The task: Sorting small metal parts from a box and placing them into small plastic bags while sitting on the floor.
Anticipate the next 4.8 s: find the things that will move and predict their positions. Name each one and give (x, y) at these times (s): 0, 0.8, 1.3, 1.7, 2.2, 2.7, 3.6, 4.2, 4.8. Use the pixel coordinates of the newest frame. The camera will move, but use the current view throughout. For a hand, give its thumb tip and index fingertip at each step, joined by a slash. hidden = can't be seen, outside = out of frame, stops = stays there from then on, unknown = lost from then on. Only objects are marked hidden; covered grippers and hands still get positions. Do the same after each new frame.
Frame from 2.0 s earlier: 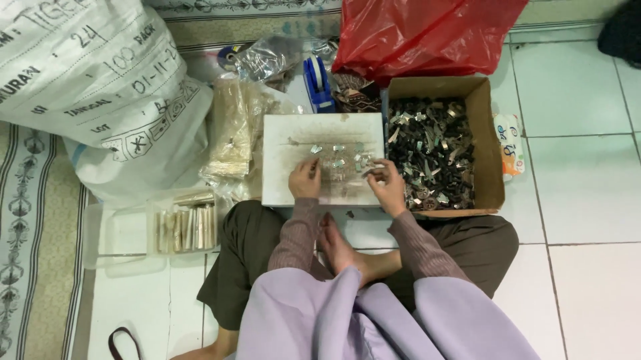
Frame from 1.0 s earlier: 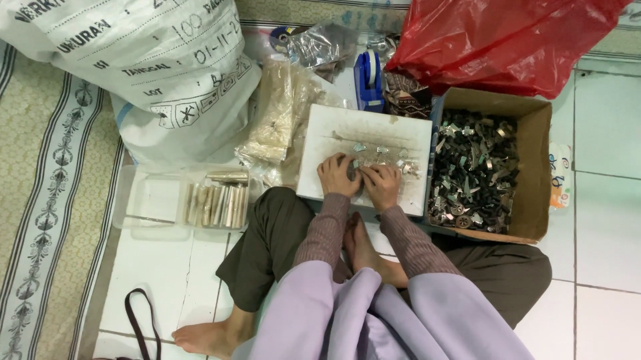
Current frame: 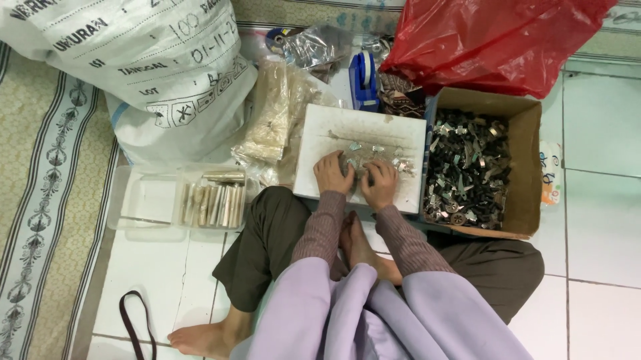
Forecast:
left hand: (351, 163)/(342, 151) (432, 204)/(438, 192) (440, 218)/(439, 193) (427, 210)/(427, 211) (441, 219)/(440, 193) (430, 213)/(430, 213) (440, 214)/(440, 212) (459, 184)/(455, 175) (466, 179)/(461, 178)
right hand: (366, 172)/(363, 165) (439, 205)/(444, 199) (443, 205)/(456, 190) (442, 202)/(444, 196) (447, 199)/(469, 192) (450, 204)/(457, 202) (448, 198)/(454, 190) (481, 186)/(488, 179) (478, 185)/(483, 179)

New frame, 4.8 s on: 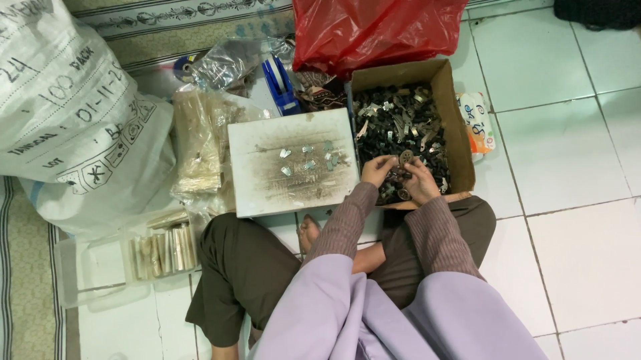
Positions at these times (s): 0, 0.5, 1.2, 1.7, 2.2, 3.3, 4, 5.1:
small silver metal clip: (394, 161) (391, 160) (398, 164) (340, 179) (328, 180) (332, 177) hidden (323, 173)
left hand: (397, 159)/(394, 158) (395, 159)/(390, 157) (394, 163)/(395, 161) (334, 177)/(328, 179) (333, 185)/(326, 175) (332, 182)/(327, 165) (359, 161)/(357, 150) (372, 189)/(370, 167)
right hand: (404, 163)/(406, 156) (403, 168)/(403, 157) (407, 162)/(406, 160) (349, 181)/(350, 178) (339, 180)/(341, 179) (340, 167)/(336, 158) (390, 150)/(390, 142) (383, 166)/(376, 156)

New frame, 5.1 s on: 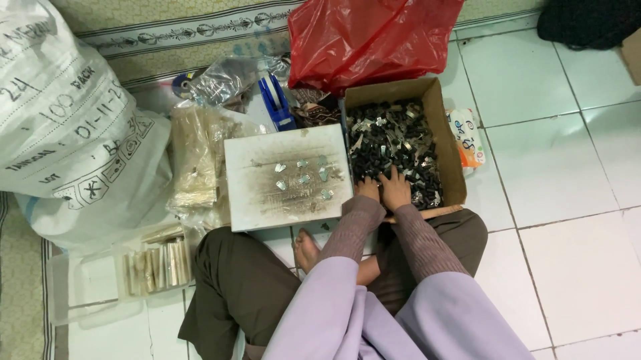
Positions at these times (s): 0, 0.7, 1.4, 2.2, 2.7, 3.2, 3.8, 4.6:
small silver metal clip: hidden hidden hidden (386, 163) (388, 161) (388, 160) (390, 167) (309, 194)
left hand: (377, 209)/(375, 187) (375, 205)/(378, 180) (380, 189)/(379, 171) (382, 163)/(382, 160) (384, 165)/(385, 159) (388, 163)/(386, 163) (388, 170)/(386, 170) (311, 199)/(302, 190)
right hand: (387, 185)/(380, 175) (383, 189)/(386, 169) (387, 177)/(386, 169) (402, 167)/(401, 159) (400, 168)/(398, 163) (402, 169)/(401, 164) (395, 172)/(397, 166) (330, 195)/(327, 188)

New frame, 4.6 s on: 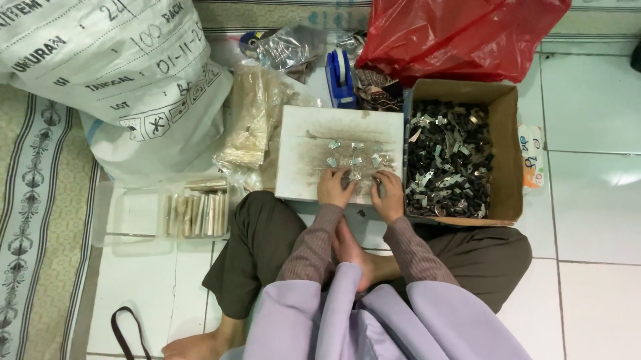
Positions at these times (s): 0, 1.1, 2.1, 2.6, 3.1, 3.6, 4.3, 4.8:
left hand: (355, 181)/(347, 171) (361, 173)/(354, 159) (413, 207)/(420, 176) (412, 207)/(416, 190) (428, 171)/(428, 164) (432, 159)/(433, 153) (434, 161)/(434, 158) (438, 165)/(436, 163)
right hand: (375, 181)/(373, 173) (410, 170)/(406, 162) (424, 185)/(433, 168) (423, 187)/(432, 173) (443, 170)/(454, 162) (455, 166)/(463, 157) (456, 171)/(461, 164) (448, 165)/(446, 163)

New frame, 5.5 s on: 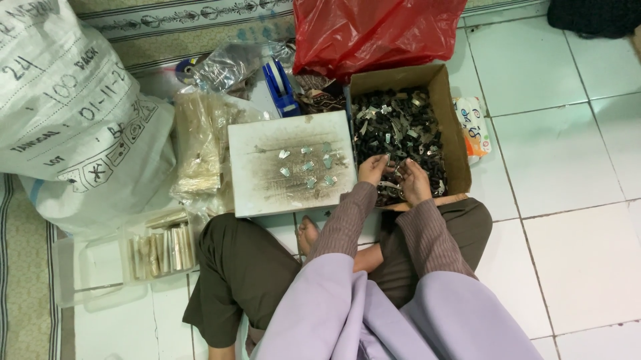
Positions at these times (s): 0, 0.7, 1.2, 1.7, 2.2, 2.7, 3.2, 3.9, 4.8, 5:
small silver metal clip: (389, 159) (336, 165) (278, 193) (287, 189) (290, 189) (289, 189) (292, 189) stops
left hand: (391, 156)/(387, 156) (340, 170)/(334, 162) (279, 193)/(277, 190) (283, 193)/(281, 190) (286, 192)/(281, 188) (286, 195)/(280, 185) (296, 184)/(290, 173) (387, 200)/(385, 191) (384, 206)/(383, 196) (396, 213)/(383, 199)
right hand: (407, 158)/(406, 161) (406, 161)/(406, 160) (319, 173)/(317, 167) (291, 192)/(289, 185) (297, 189)/(295, 180) (298, 190)/(294, 184) (383, 160)/(385, 153) (394, 194)/(391, 180) (392, 177)/(394, 176) (405, 167)/(407, 169)

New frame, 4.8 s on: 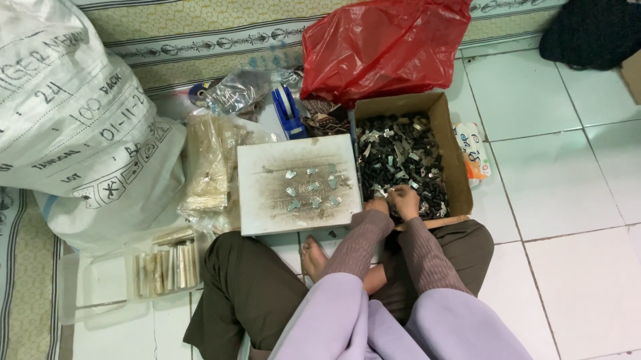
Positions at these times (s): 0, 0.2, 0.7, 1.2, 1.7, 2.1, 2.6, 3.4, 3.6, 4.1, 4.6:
small silver metal clip: hidden hidden hidden hidden hidden (382, 175) (398, 178) (401, 183) (403, 181) (399, 178) (342, 174)
left hand: (382, 220)/(381, 209) (393, 227)/(381, 212) (393, 209)/(389, 199) (386, 211)/(388, 203) (390, 198)/(391, 196) (390, 175)/(379, 164) (396, 176)/(394, 172) (398, 181)/(397, 179) (402, 184)/(402, 179) (399, 183)/(395, 173) (342, 180)/(338, 171)
right hand: (389, 191)/(391, 190) (402, 181)/(405, 183) (418, 175)/(419, 175) (419, 174)/(422, 176) (420, 174)/(422, 176) (423, 175)/(425, 176) (406, 177)/(407, 174) (406, 178)/(407, 175) (406, 177)/(409, 174) (402, 178)/(402, 177) (348, 178)/(347, 174)

